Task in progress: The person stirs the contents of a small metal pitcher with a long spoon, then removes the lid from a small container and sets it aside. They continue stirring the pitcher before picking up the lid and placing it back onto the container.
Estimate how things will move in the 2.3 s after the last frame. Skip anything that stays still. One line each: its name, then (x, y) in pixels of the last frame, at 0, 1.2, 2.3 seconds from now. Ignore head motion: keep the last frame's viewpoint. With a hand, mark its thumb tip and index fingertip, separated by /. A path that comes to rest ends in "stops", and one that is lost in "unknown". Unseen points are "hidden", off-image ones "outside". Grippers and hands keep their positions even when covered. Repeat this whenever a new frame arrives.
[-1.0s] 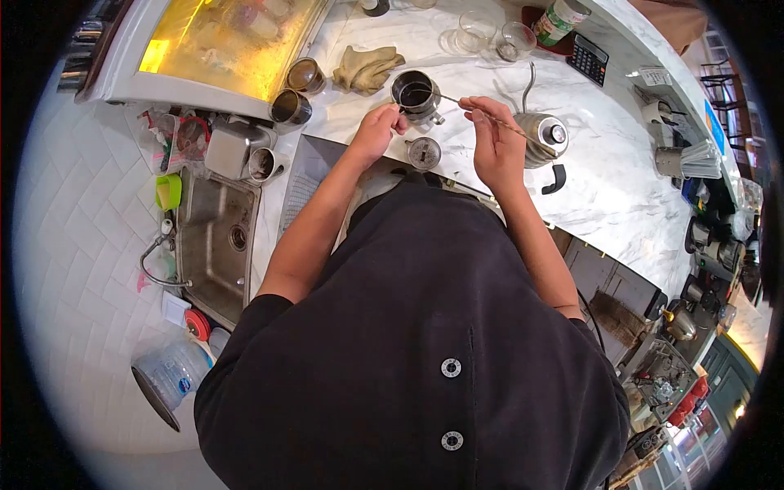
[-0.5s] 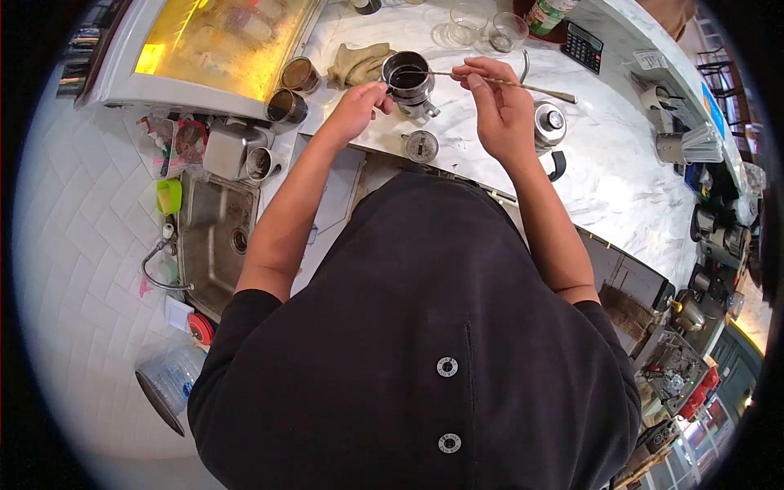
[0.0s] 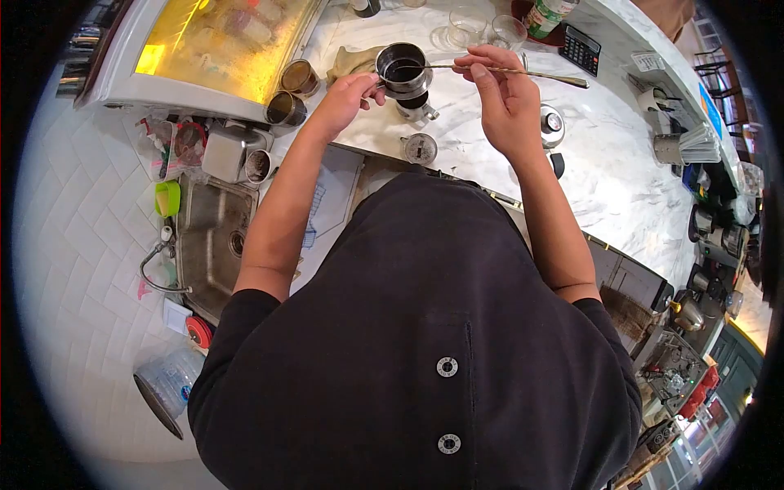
small metal pitcher: (402, 70) (412, 91) (411, 92)
long metal spoon: (500, 70) (480, 85) (497, 102)
left hand: (373, 76)/(385, 92) (389, 100)/(392, 116) (422, 148)/(414, 144)
right hand: (475, 68)/(470, 52) (465, 86)/(458, 77) (497, 102)/(495, 93)

